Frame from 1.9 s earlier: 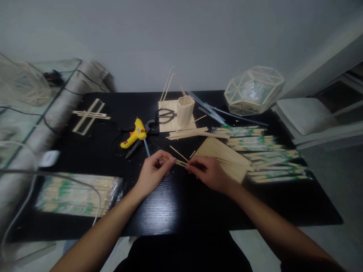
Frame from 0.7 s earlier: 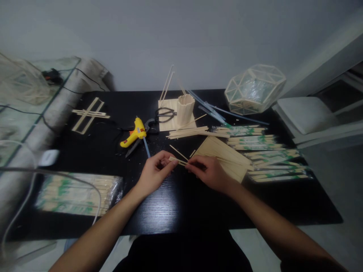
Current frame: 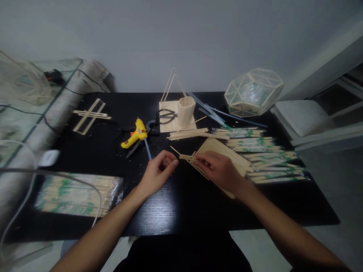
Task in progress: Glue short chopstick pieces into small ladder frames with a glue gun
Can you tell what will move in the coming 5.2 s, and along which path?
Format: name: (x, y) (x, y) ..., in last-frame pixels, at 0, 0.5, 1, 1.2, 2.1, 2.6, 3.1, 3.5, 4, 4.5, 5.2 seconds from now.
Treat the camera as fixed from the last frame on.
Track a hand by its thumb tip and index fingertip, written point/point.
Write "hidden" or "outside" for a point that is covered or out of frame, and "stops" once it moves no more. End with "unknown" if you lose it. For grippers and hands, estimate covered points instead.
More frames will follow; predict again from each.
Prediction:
bunch of chopstick ladder frames: (197, 163) (227, 158) (223, 158) (222, 158) (221, 160) (211, 158) (188, 179) (188, 180) (192, 184) (191, 184) (193, 181)
left hand: (178, 161)/(175, 163) (178, 162)/(176, 163) (178, 162)/(177, 165) (179, 163)/(177, 167) (178, 164)/(177, 167) (180, 164)/(180, 165) (179, 160)/(178, 164) (176, 155)/(173, 159) (180, 161)/(176, 166) (179, 162)/(176, 156) (178, 160)/(178, 156)
right hand: (196, 162)/(192, 158) (223, 159)/(219, 157) (220, 160)/(219, 159) (221, 160)/(220, 160) (219, 162)/(219, 162) (203, 161)/(210, 166) (173, 166)/(178, 172) (178, 160)/(173, 169) (177, 162)/(171, 171) (177, 163)/(169, 171) (180, 164)/(175, 171)

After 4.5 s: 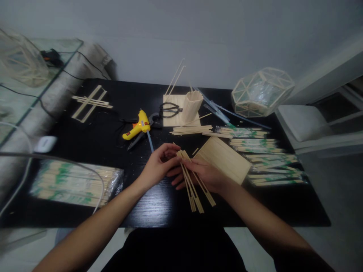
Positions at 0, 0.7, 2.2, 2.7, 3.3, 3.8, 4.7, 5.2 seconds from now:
bunch of chopstick ladder frames: (194, 181) (197, 178) (195, 175) (188, 170) (189, 163) (191, 171) (190, 170) (185, 169)
left hand: (183, 158)/(180, 151) (183, 155)/(182, 151) (186, 161)/(180, 159) (180, 158)/(178, 154) (187, 169)/(187, 162) (188, 176)/(192, 167) (184, 177)/(193, 167) (186, 176)/(192, 160)
right hand: (180, 158)/(171, 166) (184, 160)/(178, 166) (183, 161)/(182, 172) (187, 158)/(180, 169) (188, 164)/(179, 147) (179, 171)/(169, 166) (174, 173)/(171, 182) (176, 177)/(175, 174)

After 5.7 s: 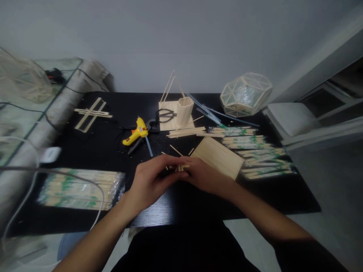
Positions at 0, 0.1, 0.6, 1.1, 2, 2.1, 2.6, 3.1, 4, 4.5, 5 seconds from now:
bunch of chopstick ladder frames: (181, 168) (181, 167) (179, 168) (178, 164) (171, 163) (172, 163) (178, 165) (182, 170) (183, 171) (220, 150) (218, 149)
left hand: (185, 173)/(184, 164) (185, 171)/(183, 164) (185, 171)/(185, 162) (179, 166)/(182, 158) (166, 153)/(161, 145) (168, 153)/(162, 146) (171, 151)/(166, 146) (177, 157)/(174, 153) (177, 158)/(175, 155) (175, 156)/(174, 148) (176, 157)/(177, 151)
right hand: (174, 175)/(172, 174) (175, 173)/(172, 171) (176, 172)/(172, 174) (175, 176)/(175, 175) (173, 180)/(172, 176) (173, 180)/(173, 177) (175, 183)/(176, 180) (174, 180)/(175, 177) (174, 175)/(176, 174) (214, 150)/(217, 153) (217, 151)/(219, 155)

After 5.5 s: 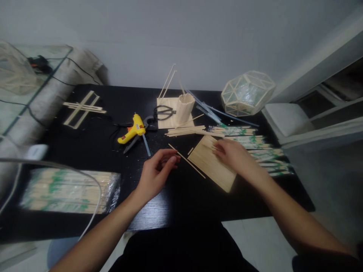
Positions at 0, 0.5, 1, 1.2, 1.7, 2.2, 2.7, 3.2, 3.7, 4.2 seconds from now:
left hand: (177, 158)/(178, 153) (176, 158)/(176, 161) (175, 158)/(173, 174) (174, 158)/(174, 171) (174, 159)/(176, 162) (181, 168)/(176, 177) (175, 158)/(170, 173) (185, 175)/(181, 177) (185, 167)/(181, 172) (187, 173)/(187, 176)
right hand: (215, 150)/(215, 150) (209, 148)/(209, 146) (194, 148)/(194, 148) (187, 155)/(187, 157) (171, 179)/(174, 180) (168, 193)/(171, 192) (167, 202)/(172, 199) (167, 209)/(174, 204) (165, 222)/(172, 216) (156, 216)/(170, 216)

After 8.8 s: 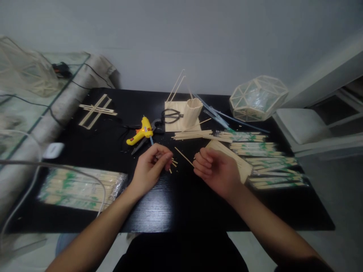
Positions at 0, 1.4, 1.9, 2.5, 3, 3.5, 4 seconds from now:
left hand: (172, 153)/(170, 157) (157, 139)/(157, 145) (137, 123)/(135, 120) (138, 141)/(139, 130) (141, 138)/(139, 128) (146, 135)/(142, 132) (147, 136)/(143, 131)
right hand: (204, 151)/(213, 163) (195, 149)/(202, 165) (187, 160)/(189, 160) (186, 159)/(191, 158) (189, 153)/(190, 155) (191, 149)/(189, 149) (193, 146)/(193, 156)

